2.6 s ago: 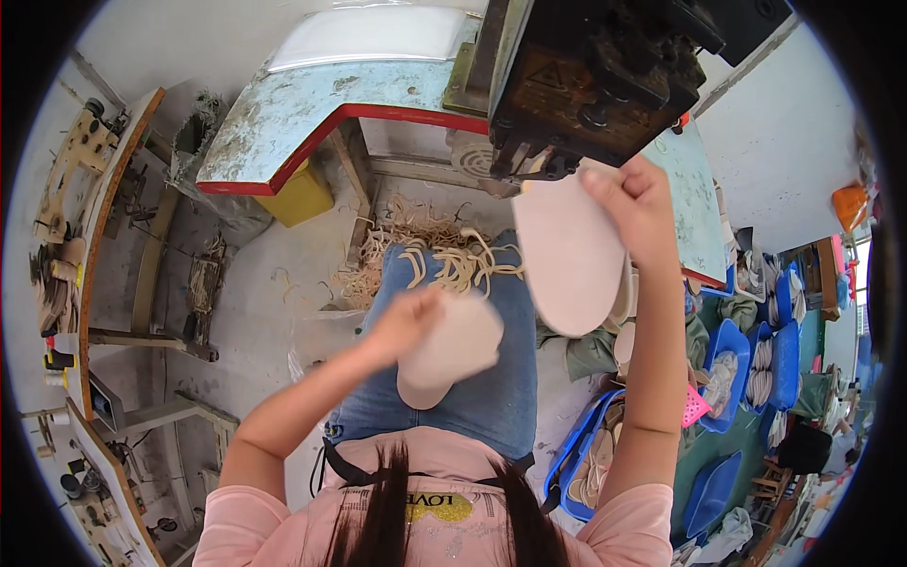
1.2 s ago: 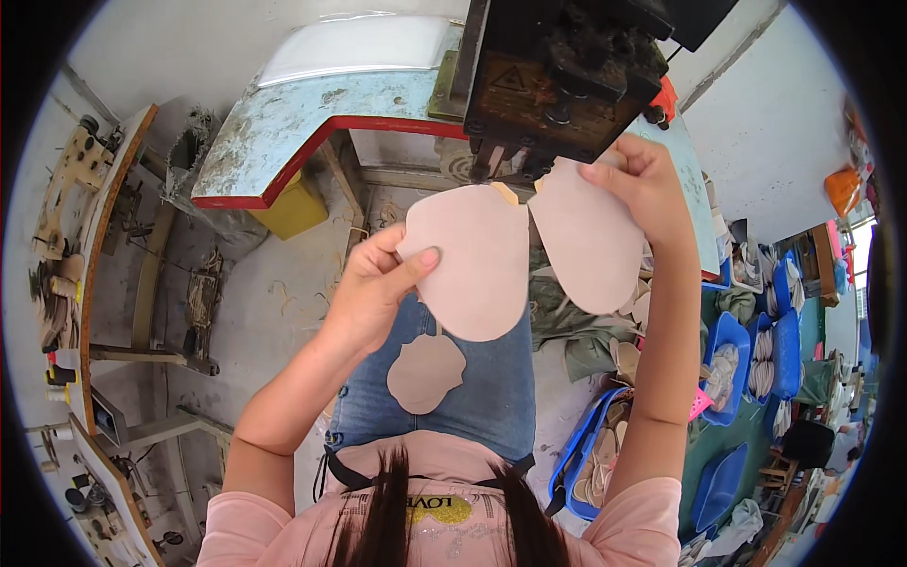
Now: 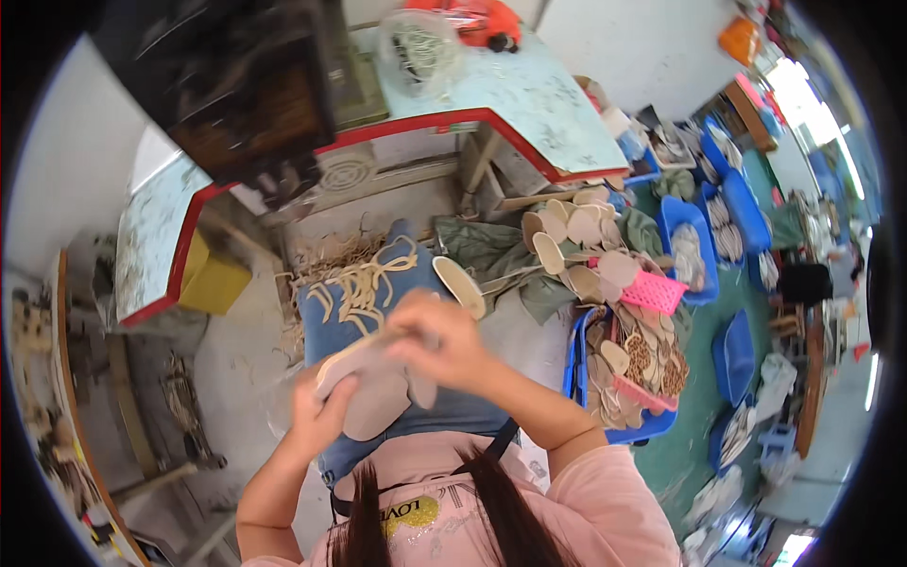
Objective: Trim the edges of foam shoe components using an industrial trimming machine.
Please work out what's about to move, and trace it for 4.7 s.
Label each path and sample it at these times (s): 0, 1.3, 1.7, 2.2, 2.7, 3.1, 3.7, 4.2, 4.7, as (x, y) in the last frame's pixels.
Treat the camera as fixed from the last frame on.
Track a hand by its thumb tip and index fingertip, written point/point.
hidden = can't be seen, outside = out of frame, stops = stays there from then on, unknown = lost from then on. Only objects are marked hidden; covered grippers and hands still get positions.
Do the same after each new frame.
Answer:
pink foam shoe piece: (361, 361) (398, 423) (381, 369) (340, 264) (273, 286) (314, 284) (326, 269) (257, 267) (340, 402)
pink foam shoe piece: (421, 383) (500, 413) (466, 353) (475, 285) (410, 299) (450, 234) (391, 196) (377, 229) (330, 250)
string of linked foam shoe pieces: (567, 241) (767, 375) (521, 283) stops
left hand: (352, 386)/(356, 366) (378, 437)/(387, 424) (363, 354)/(373, 336) (335, 231)/(357, 229) (292, 239)/(307, 246) (302, 265)/(311, 257) (331, 298)/(332, 271) (241, 258)/(237, 236) (305, 282)/(313, 273)

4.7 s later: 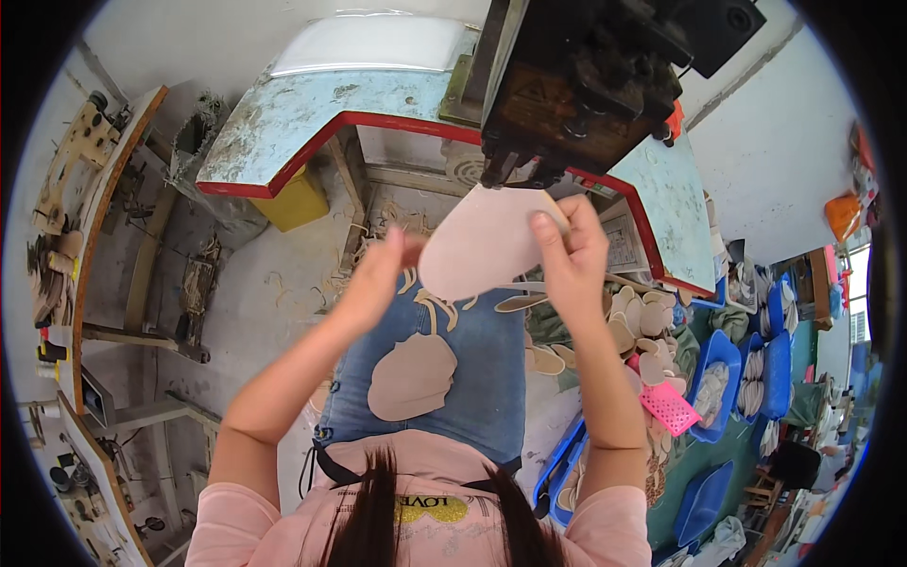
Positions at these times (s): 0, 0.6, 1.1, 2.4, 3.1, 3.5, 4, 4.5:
pink foam shoe piece: (488, 241) (457, 259) (468, 263) (413, 378) (413, 378) (413, 378) (413, 378) hidden
pink foam shoe piece: hidden (541, 319) (589, 246) (491, 242) (493, 270) (493, 266) (426, 229) (412, 378)
pink foam shoe piece: hidden hidden hidden (510, 300) (597, 278) (590, 230) (554, 242) (505, 248)
left hand: (426, 252)/(433, 248) (459, 226)/(468, 226) (434, 248)/(446, 235) (460, 225)/(467, 231) (463, 239)/(476, 228) (453, 268)/(464, 254) (388, 207)/(400, 196) (430, 302)/(432, 290)
right hand: (536, 215)/(543, 226) (557, 297)/(553, 281) (596, 180)/(596, 179) (540, 215)/(547, 228) (602, 224)/(604, 220) (580, 144)/(577, 139) (558, 159)/(555, 149) (548, 202)/(555, 209)

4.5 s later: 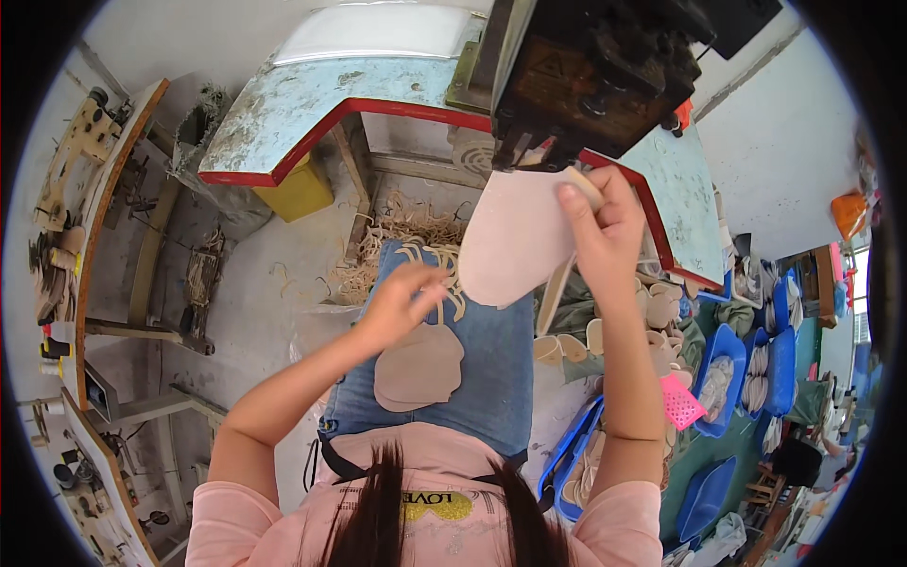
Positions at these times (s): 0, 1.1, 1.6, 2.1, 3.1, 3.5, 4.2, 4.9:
pink foam shoe piece: (519, 235) (488, 250) (471, 236) (423, 369) (425, 367) (425, 367) (425, 367) hidden
pink foam shoe piece: (554, 295) (611, 232) (590, 211) (529, 237) (491, 250) (503, 246) (437, 268) (422, 366)
pink foam shoe piece: hidden hidden hidden (576, 297) (585, 284) (610, 217) (575, 241) (469, 235)
left hand: (440, 290)/(442, 278) (454, 238)/(466, 228) (423, 236)/(433, 223) (428, 331)/(434, 311) (480, 219)/(491, 213) (471, 256)/(482, 243) (410, 246)/(418, 231) (486, 198)/(491, 208)
right hand: (563, 189)/(569, 197) (604, 162)/(603, 155) (585, 122)/(578, 111) (559, 184)/(570, 176) (604, 243)/(608, 240) (597, 135)/(599, 132) (573, 168)/(577, 143) (517, 227)/(518, 216)

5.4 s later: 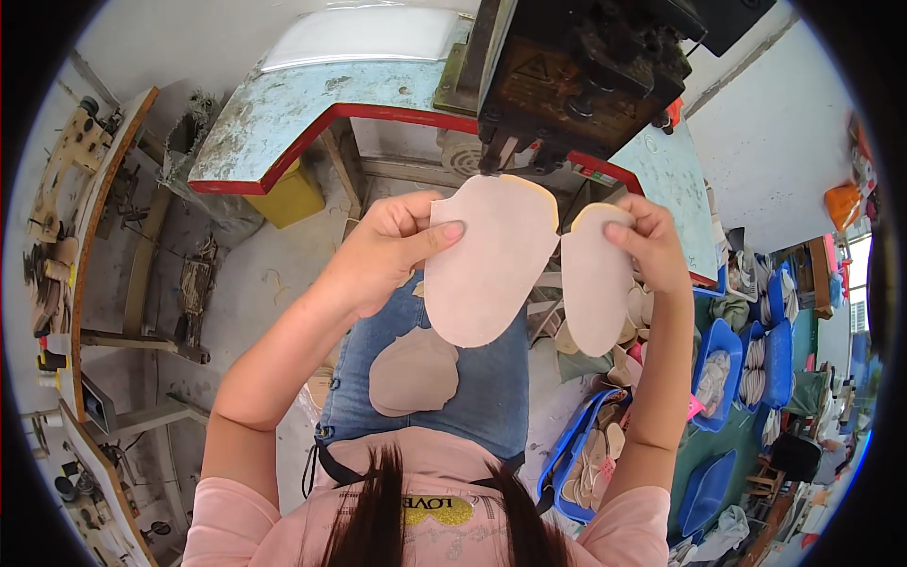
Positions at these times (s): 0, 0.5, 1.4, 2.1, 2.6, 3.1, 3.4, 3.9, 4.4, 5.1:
pink foam shoe piece: (486, 258) (492, 248) (417, 372) (415, 372) (415, 372) (415, 372) (415, 372) hidden hidden hidden
pink foam shoe piece: (597, 279) (596, 216) (513, 240) (452, 249) (474, 254) (451, 228) (428, 269) (414, 369) stops
pink foam shoe piece: hidden hidden hidden (521, 317) (597, 237) (579, 215) (570, 237) (498, 245) (467, 242) (476, 257)
pink foam shoe piece: hidden hidden hidden hidden hidden hidden hidden (525, 308) (508, 301) (599, 263)
left hand: (460, 224)/(470, 228) (455, 263)/(469, 245) (423, 326)/(426, 306) (461, 211)/(471, 212) (439, 243)/(448, 236) (401, 220)/(411, 203) (400, 243)/(410, 226) (459, 224)/(471, 236) (487, 206)/(492, 216) (455, 232)/(468, 219)
right hand: (604, 231)/(605, 225) (584, 134)/(582, 130) (549, 187)/(557, 182) (543, 296)/(535, 279) (600, 165)/(600, 162) (575, 126)/(568, 115) (578, 159)/(582, 162) (553, 200)/(556, 212) (522, 223)/(521, 219) (609, 204)/(609, 203)

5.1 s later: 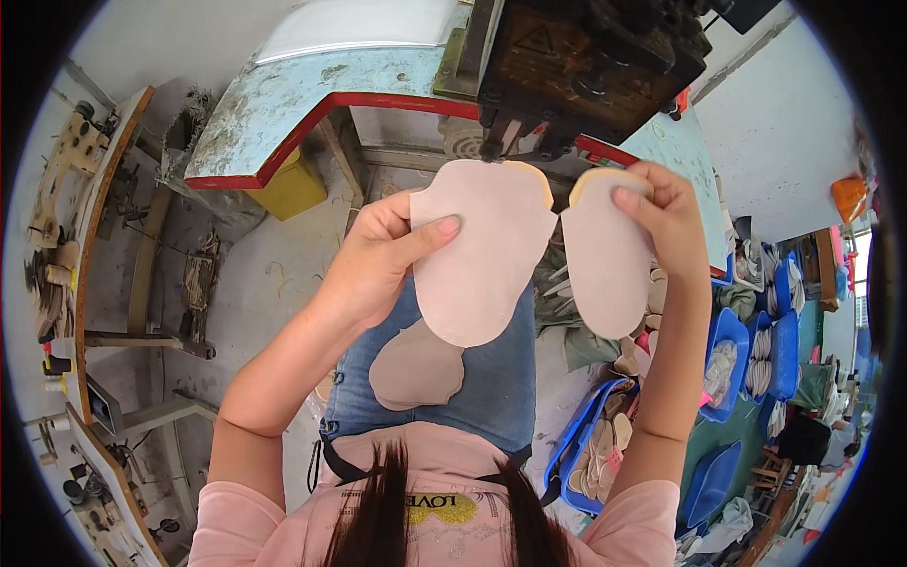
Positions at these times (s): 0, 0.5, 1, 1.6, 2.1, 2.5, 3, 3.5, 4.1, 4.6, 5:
pink foam shoe piece: (479, 249) (507, 240) (415, 215) (417, 368) (417, 368) (417, 368) (417, 368) (417, 368) hidden hidden hidden
pink foam shoe piece: (608, 254) (607, 197) (570, 227) (486, 222) (470, 250) (475, 247) (506, 242) (395, 210) (418, 365) stops
pink foam shoe piece: hidden hidden hidden hidden (568, 300) (604, 240) (597, 207) (573, 224) (452, 392) (436, 442) (488, 443)
pink foam shoe piece: hidden hidden hidden hidden hidden hidden hidden hidden (508, 356) (502, 410) (577, 459)
string of linked foam shoe pieces: (652, 305) (652, 305) (652, 305) (652, 305) (652, 305) (652, 305) (652, 305) (652, 305) (652, 305) (657, 345) (795, 373)
left hand: (457, 222)/(470, 208) (479, 265)/(491, 247) (385, 201)/(392, 183) (461, 219)/(468, 212) (473, 215)/(481, 210) (448, 224)/(461, 207) (472, 262)/(482, 246) (375, 209)/(385, 197) (429, 391)/(444, 376) (421, 444)/(442, 436) (450, 440)/(479, 429)
right hand: (618, 192)/(619, 190) (590, 99)/(582, 85) (580, 144)/(578, 139) (540, 196)/(545, 207) (585, 270)/(584, 258) (611, 177)/(611, 175) (590, 117)/(584, 112) (571, 141)/(565, 136) (570, 297)/(580, 287) (695, 356)/(695, 353) (830, 412)/(836, 411)

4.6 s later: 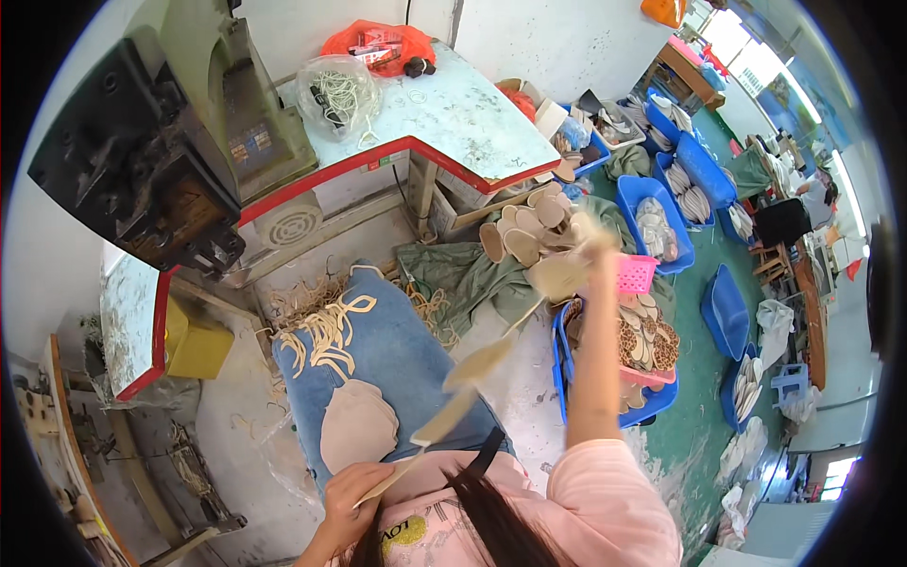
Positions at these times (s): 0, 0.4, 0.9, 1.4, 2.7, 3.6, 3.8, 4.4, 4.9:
pink foam shoe piece: (388, 481) (412, 465) (261, 388) (214, 343) (202, 359) (336, 435) (320, 438) stops
pink foam shoe piece: (445, 417) (477, 436) (394, 364) (419, 297) (347, 232) (319, 283) (299, 294) (255, 335) (280, 323)
pink foam shoe piece: hidden hidden hidden hidden hidden (382, 290) (345, 335) (351, 344) (375, 242)
string of linked foam shoe pieces: (556, 262) (667, 196) (491, 271) stops
left hand: (386, 487)/(392, 472) (399, 472)/(410, 451) (306, 377)/(305, 362) (266, 288)/(289, 277) (260, 345)/(266, 323) (343, 405)/(340, 390) (323, 387)/(315, 371) (234, 310)/(250, 302) (246, 330)/(253, 309)
right hand: (604, 242)/(603, 240) (752, 194)/(761, 187) (410, 371)/(402, 350) (422, 253)/(427, 244) (303, 174)/(304, 170) (296, 217)/(304, 214) (295, 232)/(309, 230) (365, 320)/(353, 309) (337, 190)/(341, 184)

